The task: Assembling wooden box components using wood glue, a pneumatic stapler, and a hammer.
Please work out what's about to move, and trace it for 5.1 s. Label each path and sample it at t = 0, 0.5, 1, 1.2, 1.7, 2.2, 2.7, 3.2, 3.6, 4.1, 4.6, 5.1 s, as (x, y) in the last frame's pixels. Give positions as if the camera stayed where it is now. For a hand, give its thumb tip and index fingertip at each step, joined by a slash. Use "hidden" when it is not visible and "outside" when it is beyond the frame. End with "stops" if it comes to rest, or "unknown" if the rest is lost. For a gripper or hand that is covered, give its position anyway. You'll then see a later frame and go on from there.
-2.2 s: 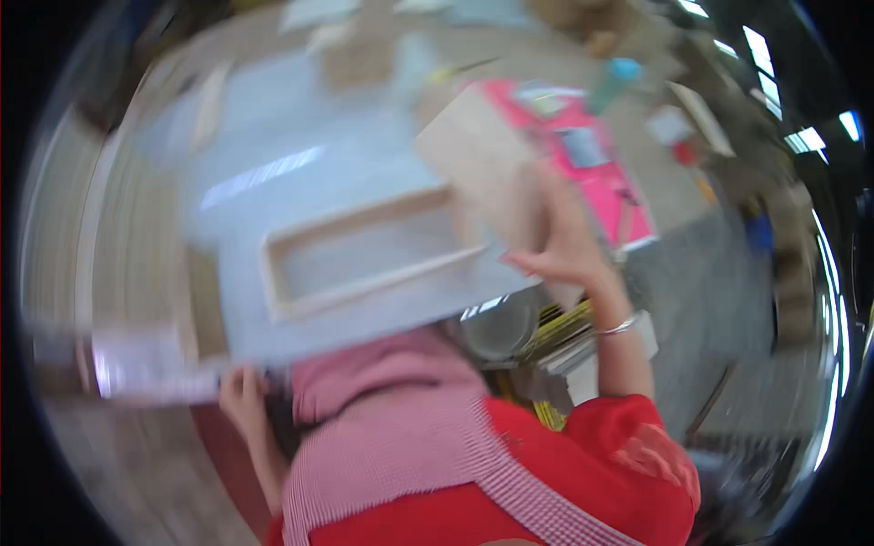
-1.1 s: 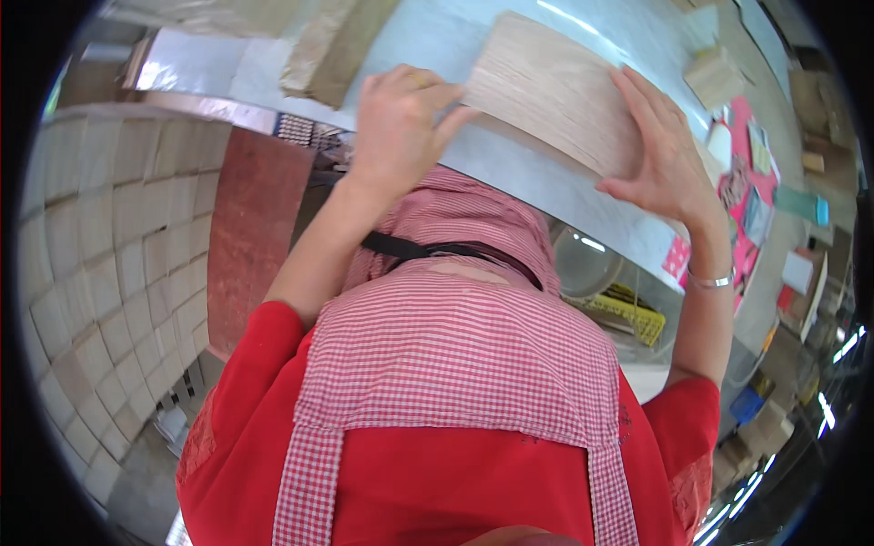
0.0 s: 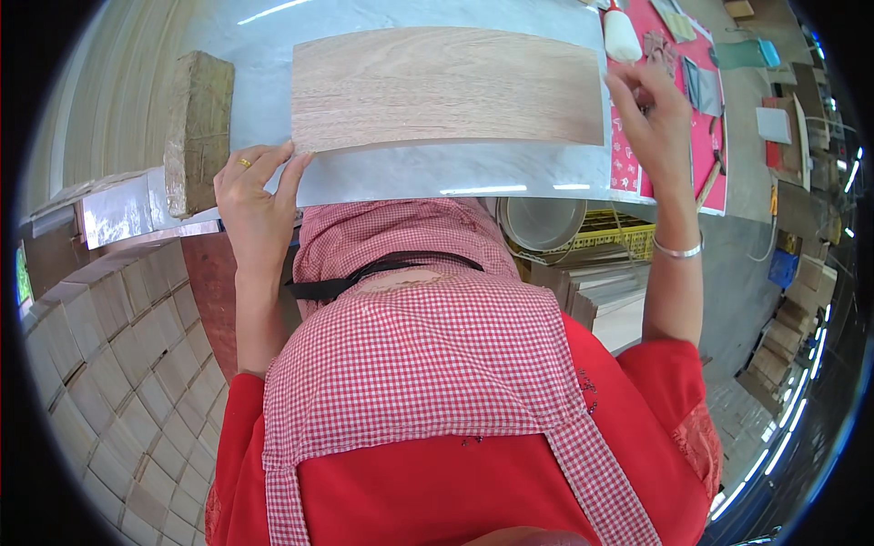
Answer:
thin rectangular wooden panel: (448, 86) (471, 81) (475, 79) (471, 78) (474, 82) (437, 67) (435, 72) (434, 74) (437, 72) (420, 88) (449, 81) (397, 95)
rectangular wooden box frame: hidden hidden hidden hidden hidden (327, 140) (331, 139) (334, 140) (334, 141) (457, 126) (463, 129) hidden
yellow pneumatic stapler: (669, 136) (669, 136) (669, 136) (669, 136) (669, 136) (670, 123) (689, 187) (667, 180) (662, 186) (612, 172) (551, 159) (542, 164)
left hand: (303, 158)/(288, 146) (292, 163)/(281, 160) (289, 162)/(281, 156) (288, 164)/(279, 158) (392, 132)/(359, 85) (546, 131)/(541, 69) (545, 130)/(549, 68) (547, 128)/(551, 68) (551, 129)/(557, 63) (340, 147)/(333, 65) (366, 137)/(364, 73) (358, 135)/(348, 49)
right hand: (608, 85)/(615, 68) (595, 152)/(600, 150) (596, 148)/(601, 149) (595, 148)/(601, 150) (659, 153)/(686, 137) (664, 144)/(682, 135) (678, 198)/(683, 201) (657, 197)/(664, 197) (646, 201)/(654, 207) (615, 182)/(627, 184) (571, 187)/(590, 186) (565, 185)/(583, 185)

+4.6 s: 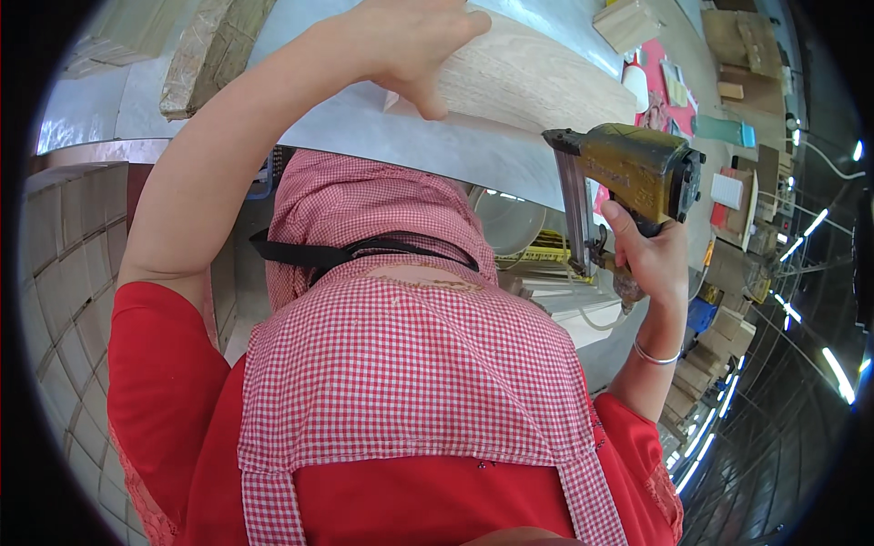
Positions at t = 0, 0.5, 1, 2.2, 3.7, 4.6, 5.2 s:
thin rectangular wooden panel: (526, 79) (514, 74) (475, 48) (476, 45) (537, 102) (541, 108) (574, 139)
rectangular wooden box frame: (478, 123) hidden hidden hidden (482, 105) (485, 113) (525, 169)
yellow pneumatic stapler: (625, 177) (625, 180) (503, 131) (496, 114) (636, 251) (661, 233) (676, 240)
left hand: (418, 98)/(439, 36) (439, 92)/(480, 9) (400, 101)/(427, 34) (403, 93)/(418, 28) outside outside (539, 120)/(585, 74)
right hand: (604, 202)/(611, 205) (604, 199)/(610, 202) (518, 172)/(531, 168) (511, 180)/(528, 160) (599, 270)/(608, 250) (632, 251)/(642, 235) (650, 252)/(651, 250)

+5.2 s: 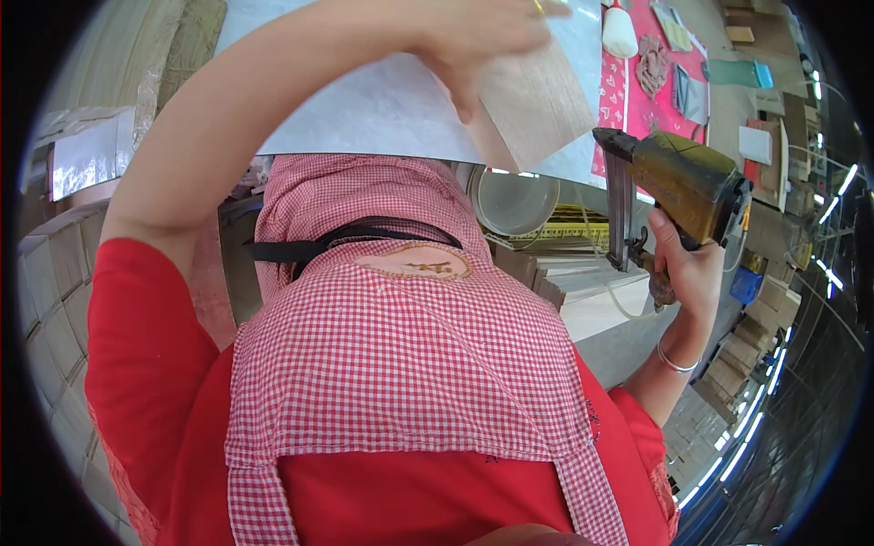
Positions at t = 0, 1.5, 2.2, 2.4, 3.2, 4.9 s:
thin rectangular wooden panel: (533, 89) (483, 49) (497, 40) (496, 42) (451, 24) hidden
rectangular wooden box frame: (485, 134) hidden hidden hidden (384, 64) hidden
yellow pneumatic stapler: (672, 188) (649, 146) (598, 118) (590, 111) (432, 94) (388, 7)
left hand: (489, 77)/(531, 17) (454, 75)/outside (455, 55)/outside (452, 92)/outside (402, 101)/outside unknown
right hand: (653, 210)/(657, 209) (632, 170)/(636, 180) (590, 155)/(600, 162) (585, 152)/(602, 149) (475, 156)/(508, 122) (454, 69)/(491, 51)

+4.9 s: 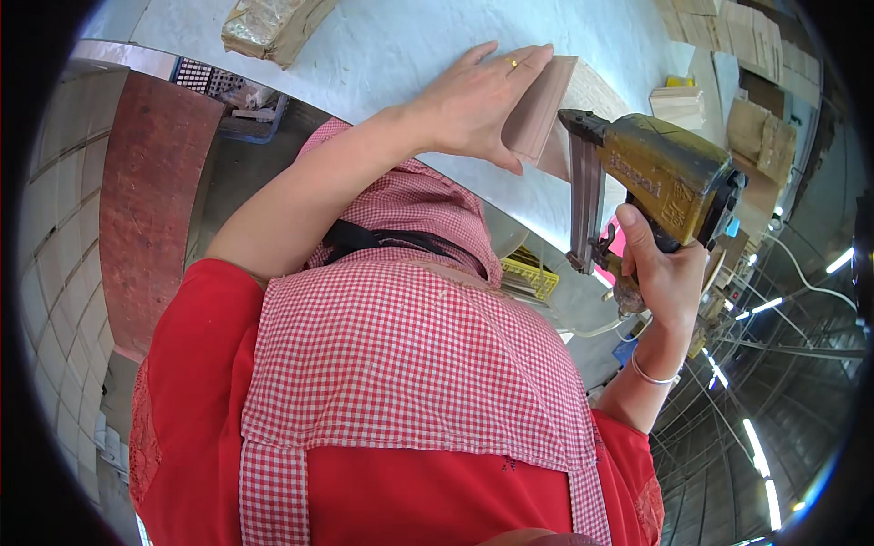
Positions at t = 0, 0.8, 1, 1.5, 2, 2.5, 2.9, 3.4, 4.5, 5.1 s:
thin rectangular wooden panel: hidden (632, 130) (750, 117) (767, 197) hidden hidden hidden hidden hidden (647, 102)
rectangular wooden box frame: hidden (577, 147) (702, 107) (750, 152) (740, 155) (735, 141) (741, 153) (738, 152) (746, 155) (644, 99)
yellow pneumatic stapler: (655, 184) (714, 262) (687, 261) (644, 222) (632, 238) stops
wooden-handled hammer: hidden hidden hidden (639, 291) (637, 277) (662, 271) (784, 308) (801, 328) (798, 326) (657, 271)
right hand: (620, 210)/(633, 200) (689, 252)/(685, 259) (658, 258)/(670, 254) (605, 214)/(631, 216) (616, 264)/(629, 273) (641, 262)/(639, 265) (722, 305)/(760, 295) (729, 316)/(775, 302) (728, 314)/(769, 300) (642, 269)/(642, 268)

